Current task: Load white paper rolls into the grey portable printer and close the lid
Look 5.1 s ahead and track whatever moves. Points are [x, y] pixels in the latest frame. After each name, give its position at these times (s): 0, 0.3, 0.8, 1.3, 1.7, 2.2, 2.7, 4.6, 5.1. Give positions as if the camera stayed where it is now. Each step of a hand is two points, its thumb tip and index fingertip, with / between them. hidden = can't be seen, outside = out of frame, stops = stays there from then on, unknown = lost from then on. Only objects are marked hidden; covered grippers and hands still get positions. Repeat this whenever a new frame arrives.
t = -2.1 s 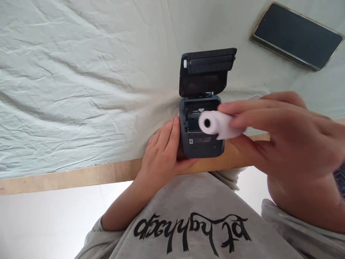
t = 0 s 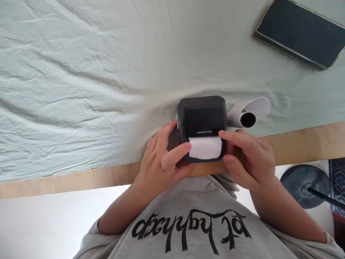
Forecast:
left hand: [190, 155]/[193, 143] [189, 154]/[194, 131] [187, 153]/[192, 132] [202, 160]/[181, 117] [200, 158]/[181, 116] [200, 161]/[182, 115] [196, 153]/[183, 117] [194, 152]/[181, 118] [193, 151]/[182, 116]
right hand: [222, 152]/[211, 133] [225, 157]/[212, 126] [219, 158]/[206, 133] [214, 155]/[225, 112] [214, 155]/[224, 113] [211, 158]/[227, 109] [215, 155]/[222, 122] unknown

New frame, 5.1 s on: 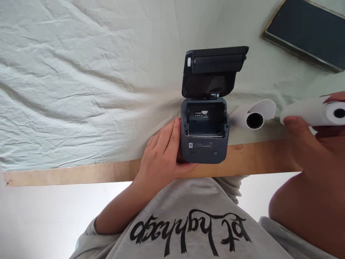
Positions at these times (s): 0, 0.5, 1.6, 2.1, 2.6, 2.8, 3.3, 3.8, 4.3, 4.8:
white paper roll with wide black core: [251, 117] [251, 117] [242, 126] [241, 128] [238, 125] [239, 126] [236, 129] [225, 119] [218, 128] [216, 123]
left hand: [194, 152]/[184, 115] [195, 153]/[184, 117] [196, 152]/[184, 116] [198, 153]/[185, 117] [196, 153]/[182, 113] [197, 154]/[182, 114] [191, 153]/[183, 116] [196, 162]/[183, 126] [193, 165]/[190, 138] [194, 160]/[193, 135]

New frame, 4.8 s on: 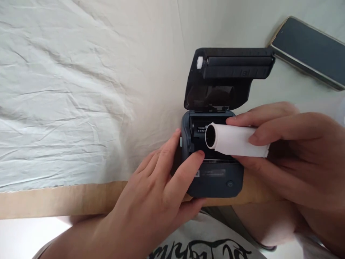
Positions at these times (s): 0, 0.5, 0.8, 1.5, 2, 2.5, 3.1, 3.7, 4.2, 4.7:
white paper roll with wide black core: [236, 140] [233, 133] [221, 123] [213, 144] hidden hidden hidden hidden hidden [263, 117]
left hand: [198, 185]/[199, 152] [187, 172]/[197, 156] [189, 174]/[199, 155] [190, 180]/[211, 168] [189, 179]/[208, 174] [191, 175]/[204, 150] [210, 191]/[190, 132] [201, 180]/[195, 134] [215, 197]/[187, 132] [216, 201]/[186, 137]
right hand: [241, 151]/[243, 149] [231, 134]/[230, 142] [223, 128]/[227, 138] [231, 156]/[239, 128] [246, 147]/[247, 119] [223, 151]/[219, 117] [235, 153]/[222, 111] [235, 162]/[239, 98] [233, 164]/[235, 100] [256, 116]/[262, 117]

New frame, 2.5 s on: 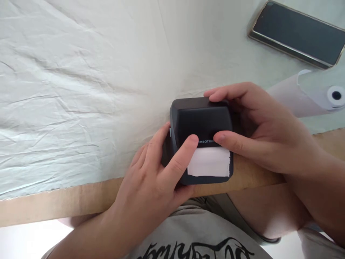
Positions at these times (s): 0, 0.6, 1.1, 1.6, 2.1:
left hand: [185, 167]/[192, 139] [202, 179]/[174, 121] [194, 169]/[180, 123] [207, 184]/[175, 123] [207, 187]/[175, 128]
right hand: [209, 137]/[203, 105] [220, 138]/[203, 97] [222, 146]/[216, 81] [219, 148]/[216, 85] [232, 96]/[241, 97]

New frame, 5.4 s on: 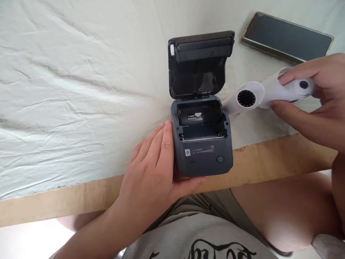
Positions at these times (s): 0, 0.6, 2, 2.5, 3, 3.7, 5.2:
white paper roll with narrow core: [286, 88] [279, 92] hidden [201, 116] [200, 117] [205, 132] hidden
left hand: [203, 171]/[176, 118] [204, 172]/[175, 122] [205, 174]/[176, 119] [207, 176]/[179, 120] [199, 170]/[172, 125] [193, 170]/[200, 149] [192, 165]/[194, 137]
right hand: [266, 101]/[269, 85] [247, 110]/[267, 65] unknown

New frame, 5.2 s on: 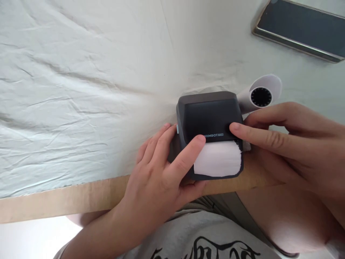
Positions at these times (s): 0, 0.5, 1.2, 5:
left hand: [197, 167]/[201, 138] [202, 170]/[191, 126] [204, 171]/[186, 124] [204, 181]/[176, 128]

